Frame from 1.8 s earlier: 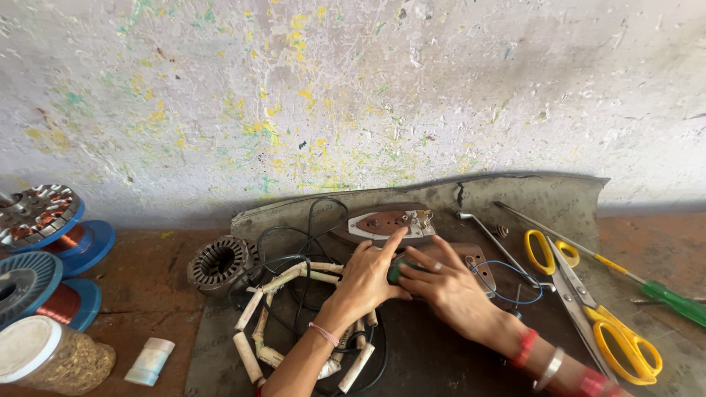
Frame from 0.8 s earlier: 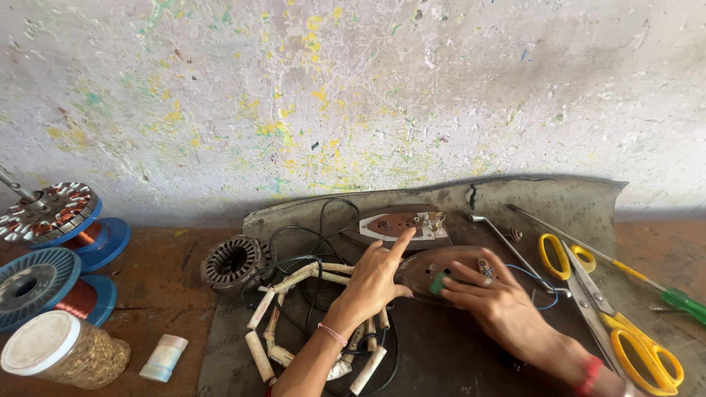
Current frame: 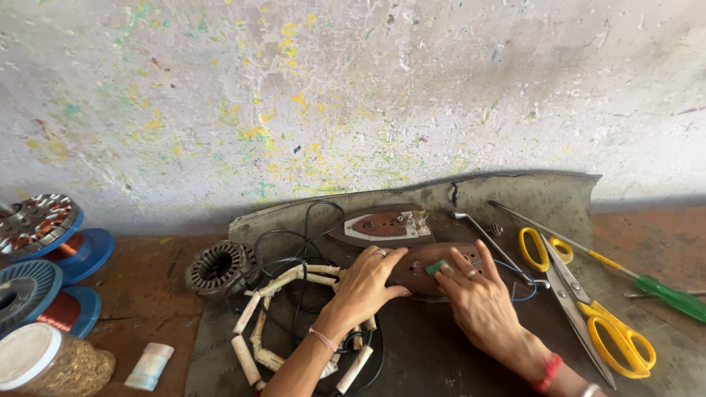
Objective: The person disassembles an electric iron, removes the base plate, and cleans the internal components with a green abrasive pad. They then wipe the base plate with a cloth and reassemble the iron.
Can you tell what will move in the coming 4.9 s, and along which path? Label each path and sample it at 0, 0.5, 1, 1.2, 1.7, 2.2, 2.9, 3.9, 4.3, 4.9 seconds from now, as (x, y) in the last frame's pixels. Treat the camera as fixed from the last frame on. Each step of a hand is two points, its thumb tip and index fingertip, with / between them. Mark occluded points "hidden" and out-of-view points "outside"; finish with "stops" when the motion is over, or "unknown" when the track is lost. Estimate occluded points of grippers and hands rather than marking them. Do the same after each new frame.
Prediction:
green abrasive pad: (436, 267) (444, 273) (447, 270) (440, 260) (428, 257) (430, 252) (440, 244) stops
left hand: (407, 294)/(404, 247) (406, 295)/(404, 246) (408, 294)/(407, 241) (407, 295)/(404, 243) (406, 296)/(403, 241) (409, 297)/(402, 234) stops
right hand: (456, 290)/(441, 272) (456, 295)/(448, 278) (454, 291)/(446, 277) (456, 280)/(447, 264) (444, 272)/(434, 258) (451, 273)/(432, 257) (454, 260)/(438, 248) stops

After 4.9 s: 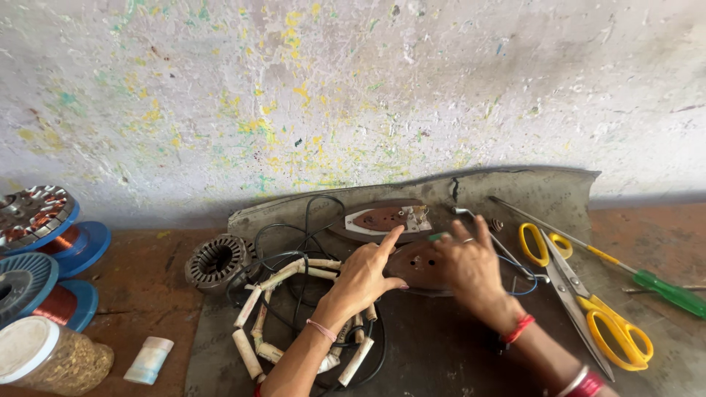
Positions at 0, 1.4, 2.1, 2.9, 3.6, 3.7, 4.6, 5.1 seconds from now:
green abrasive pad: (438, 237) (424, 247) (435, 241) (442, 267) (438, 244) (438, 250) (423, 245) hidden
right hand: (452, 257)/(434, 244) (448, 266)/(427, 249) (448, 261)/(432, 251) (461, 284)/(448, 269) (449, 266)/(439, 250) (451, 273)/(442, 256) (434, 266)/(428, 251) (417, 258)/(409, 243)

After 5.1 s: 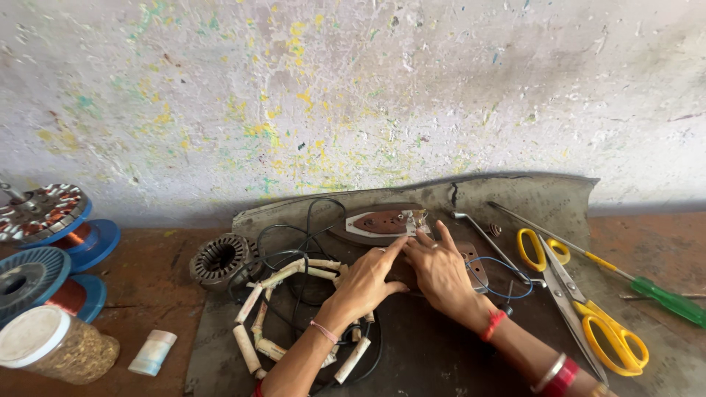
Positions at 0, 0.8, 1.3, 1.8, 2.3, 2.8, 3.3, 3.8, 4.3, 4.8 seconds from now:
green abrasive pad: hidden hidden (409, 239) (407, 251) (423, 250) (422, 248) (423, 247) (421, 249) (423, 248) (457, 214)
brown iron base plate with blue wire: (430, 271) (425, 272) (429, 264) (428, 271) (432, 272) (432, 272) (432, 272) (432, 272) (432, 272) (448, 268)
iron plate with silver-edged heating element: (382, 224) (382, 224) (382, 224) (382, 224) (388, 223) (388, 222) (390, 220) (385, 217) (371, 217) (367, 218)
left hand: (405, 290)/(404, 233) (403, 292)/(404, 223) (407, 286)/(397, 214) (408, 291)/(399, 219) (393, 249)/(370, 193) (391, 257)/(386, 192) (391, 254)/(381, 206) (386, 251)/(371, 206) (369, 248)/(357, 204) (446, 302)/(437, 215)
right hand: (415, 260)/(408, 246) (410, 259)/(403, 252) (424, 252)/(415, 243) (429, 265)/(418, 257) (437, 260)/(431, 251) (437, 259)/(429, 248) (438, 260)/(427, 248) (439, 262)/(428, 250) (440, 259)/(432, 248) (471, 216)/(465, 210)

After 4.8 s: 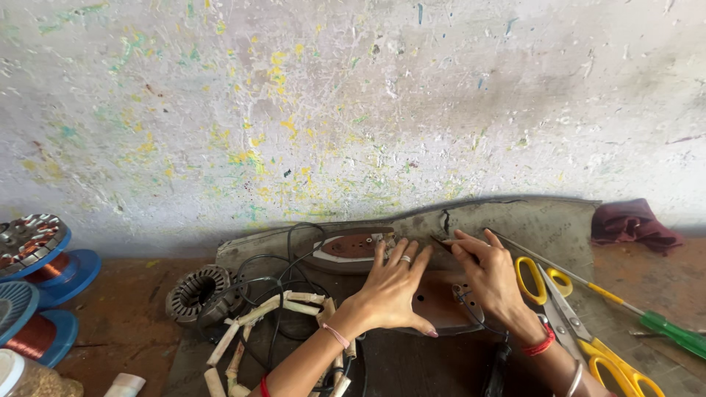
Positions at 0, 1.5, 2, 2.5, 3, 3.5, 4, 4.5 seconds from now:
green abrasive pad: (443, 243) (421, 257) (394, 291) (399, 265) (404, 263) (409, 260) (420, 258) (396, 271)
brown iron base plate with blue wire: (436, 301) (426, 290) (429, 285) (419, 294) (431, 289) (417, 295) (416, 292) (433, 290)
left hand: (434, 340)/(424, 244) (409, 321)/(397, 234) (407, 321)/(402, 236) (410, 323)/(392, 232) (411, 328)/(383, 229) stops
right hand: (458, 246)/(452, 238) (439, 273)/(425, 265) (419, 302)/(406, 295) (418, 285)/(407, 275) (404, 296)/(391, 292) (420, 272)/(410, 262) (428, 288)/(415, 266) (417, 295)/(401, 280)

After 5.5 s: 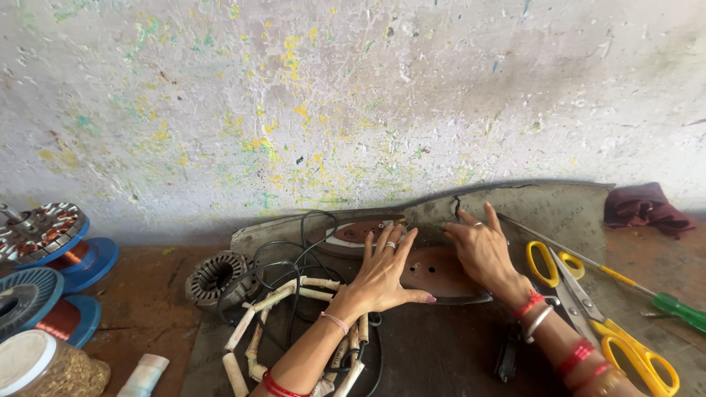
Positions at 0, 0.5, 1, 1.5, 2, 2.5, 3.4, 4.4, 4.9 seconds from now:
green abrasive pad: (448, 230) (445, 233) (431, 238) (429, 240) (430, 243) (430, 246) (429, 245) (433, 243) (427, 250)
right hand: (450, 233)/(446, 226) (455, 241)/(448, 231) (446, 248)/(440, 237) (445, 253)/(439, 242) (447, 254)/(440, 243) (447, 255)/(439, 249) (441, 263)/(434, 251) (448, 264)/(438, 249) (440, 271)/(429, 261)

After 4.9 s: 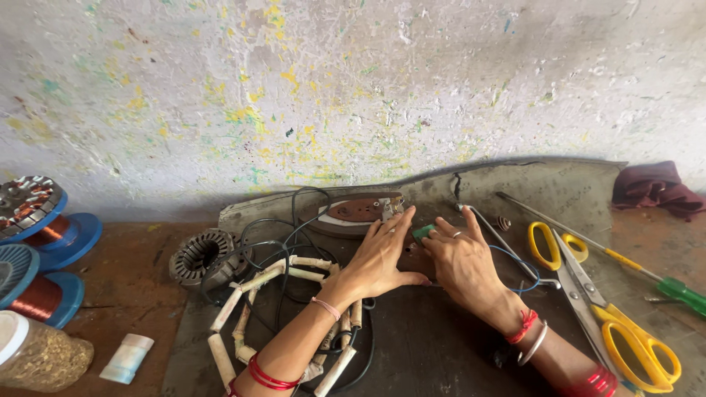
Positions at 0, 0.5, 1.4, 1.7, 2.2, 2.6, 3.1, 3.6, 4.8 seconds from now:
green abrasive pad: (424, 232) (423, 228) (425, 230) (438, 225) (432, 221) (429, 227) (422, 255) (464, 217) (482, 230)
brown iron base plate with blue wire: (421, 257) (425, 254) (426, 255) (429, 251) (427, 253) (429, 255) (432, 248) (441, 253) (438, 252)
right hand: (437, 253)/(425, 243) (433, 252)/(426, 242) (434, 250)/(427, 243) (441, 249)/(430, 234) (443, 238)/(429, 227) (441, 245)/(434, 236) (446, 273)/(429, 264) (475, 242)/(470, 225) unknown

